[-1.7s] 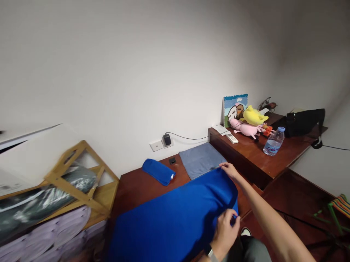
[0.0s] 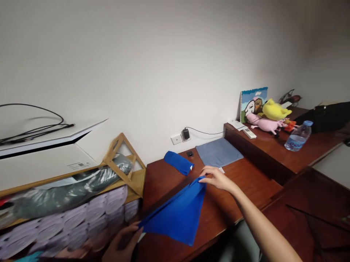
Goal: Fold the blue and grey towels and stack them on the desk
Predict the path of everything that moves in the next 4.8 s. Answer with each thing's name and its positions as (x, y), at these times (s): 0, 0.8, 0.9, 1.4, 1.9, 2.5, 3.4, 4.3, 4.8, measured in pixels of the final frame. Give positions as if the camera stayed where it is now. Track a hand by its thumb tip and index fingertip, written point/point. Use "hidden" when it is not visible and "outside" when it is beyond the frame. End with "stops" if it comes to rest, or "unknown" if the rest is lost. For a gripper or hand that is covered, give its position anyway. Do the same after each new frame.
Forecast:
blue towel: (179, 213) (215, 209) (213, 212) (217, 220) (201, 210) stops
right hand: (198, 181)/(198, 180) (249, 175)/(243, 177) (251, 176)/(245, 177) (265, 188)/(259, 185) (214, 158)/(213, 157) (209, 208)/(207, 195) (217, 198)/(214, 186) (210, 182)/(211, 173) (212, 182)/(211, 173)

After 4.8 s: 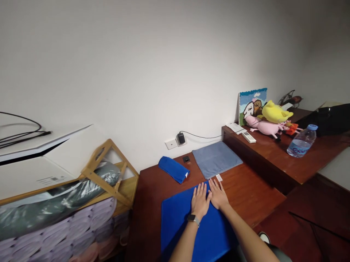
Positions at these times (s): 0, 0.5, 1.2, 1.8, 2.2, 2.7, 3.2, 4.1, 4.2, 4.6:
left hand: (208, 194)/(205, 184) (173, 206)/(166, 198) (212, 192)/(210, 183) (172, 205)/(164, 197) (176, 203)/(170, 194) (196, 200)/(189, 191) (174, 205)/(166, 198) (216, 207)/(210, 195) (214, 210)/(207, 198) (172, 223)/(164, 212)
right hand: (209, 191)/(208, 181) (210, 191)/(210, 181) (211, 195)/(209, 184) (210, 193)/(210, 182) (209, 191)/(209, 181) (209, 191)/(209, 181) (211, 194)/(211, 183) (215, 205)/(213, 193) (215, 205)/(213, 193) (213, 203)/(212, 191)

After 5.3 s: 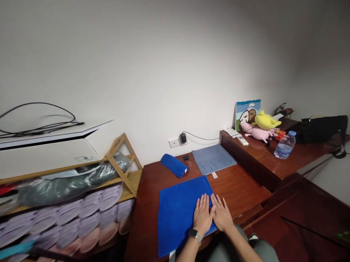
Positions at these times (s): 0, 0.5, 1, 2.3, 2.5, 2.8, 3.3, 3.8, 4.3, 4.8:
left hand: (213, 207)/(209, 195) (162, 240)/(156, 225) (213, 220)/(210, 203) unknown
right hand: (211, 208)/(210, 196) (212, 209)/(212, 197) (215, 218)/(214, 204) (202, 185)/(204, 177) unknown

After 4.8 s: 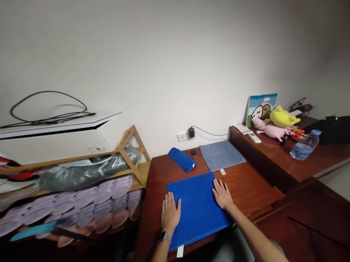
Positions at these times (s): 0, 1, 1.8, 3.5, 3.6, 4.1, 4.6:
blue towel: (197, 208) (197, 208) (197, 208) (200, 215) (204, 222) (233, 202) (225, 135)
left hand: (179, 200)/(171, 193) (202, 205)/(197, 193) (186, 211)/(180, 199) (159, 243)/(169, 236) (161, 243)/(170, 244) (197, 173)/(198, 172) (204, 140)/(207, 139)
right hand: (213, 190)/(214, 181) (216, 199)/(216, 188) (220, 210)/(221, 197) (249, 216)/(239, 211) (259, 212)/(248, 207) (258, 159)/(255, 160) (247, 130)/(245, 130)

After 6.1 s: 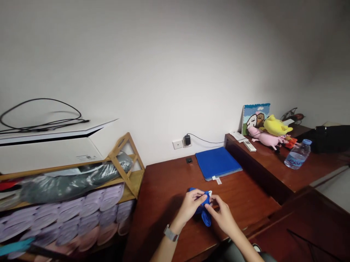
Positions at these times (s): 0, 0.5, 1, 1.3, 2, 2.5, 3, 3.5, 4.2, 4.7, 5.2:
blue towel: (201, 207) (209, 222) (209, 228) (213, 246) (211, 226) (175, 221) (204, 249) (188, 169) (197, 207) (196, 215) (200, 215)
left hand: (208, 196)/(207, 196) (210, 209)/(206, 206) (206, 203)/(205, 207) (213, 207)/(213, 198) (172, 159)/(174, 151) (61, 194)/(58, 177) (126, 196)/(126, 193) (116, 182)/(120, 175) (141, 253)/(145, 245) unknown
right hand: (205, 204)/(206, 200) (212, 206)/(209, 200) (214, 206)/(212, 204) (212, 212)/(217, 212) (229, 213)/(222, 203) (280, 222)/(277, 218) (283, 207)/(278, 203) (260, 166)/(256, 163) (256, 208)/(251, 203) (255, 209)/(251, 207) (238, 208)/(236, 197)

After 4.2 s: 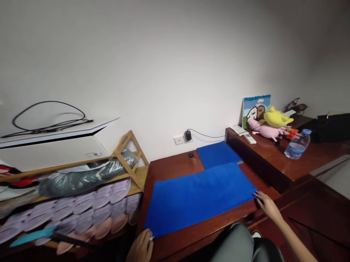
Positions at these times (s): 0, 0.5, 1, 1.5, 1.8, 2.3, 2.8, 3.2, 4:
blue towel: (200, 198) (199, 206) (202, 205) stops
right hand: (256, 198)/(252, 194) (255, 199)/(252, 197) (238, 198)/(237, 189) (196, 190)/(194, 182) (224, 178)/(225, 171) (232, 175)/(234, 169) (188, 192)/(188, 183) (232, 174)/(233, 168) (193, 189)/(191, 180)

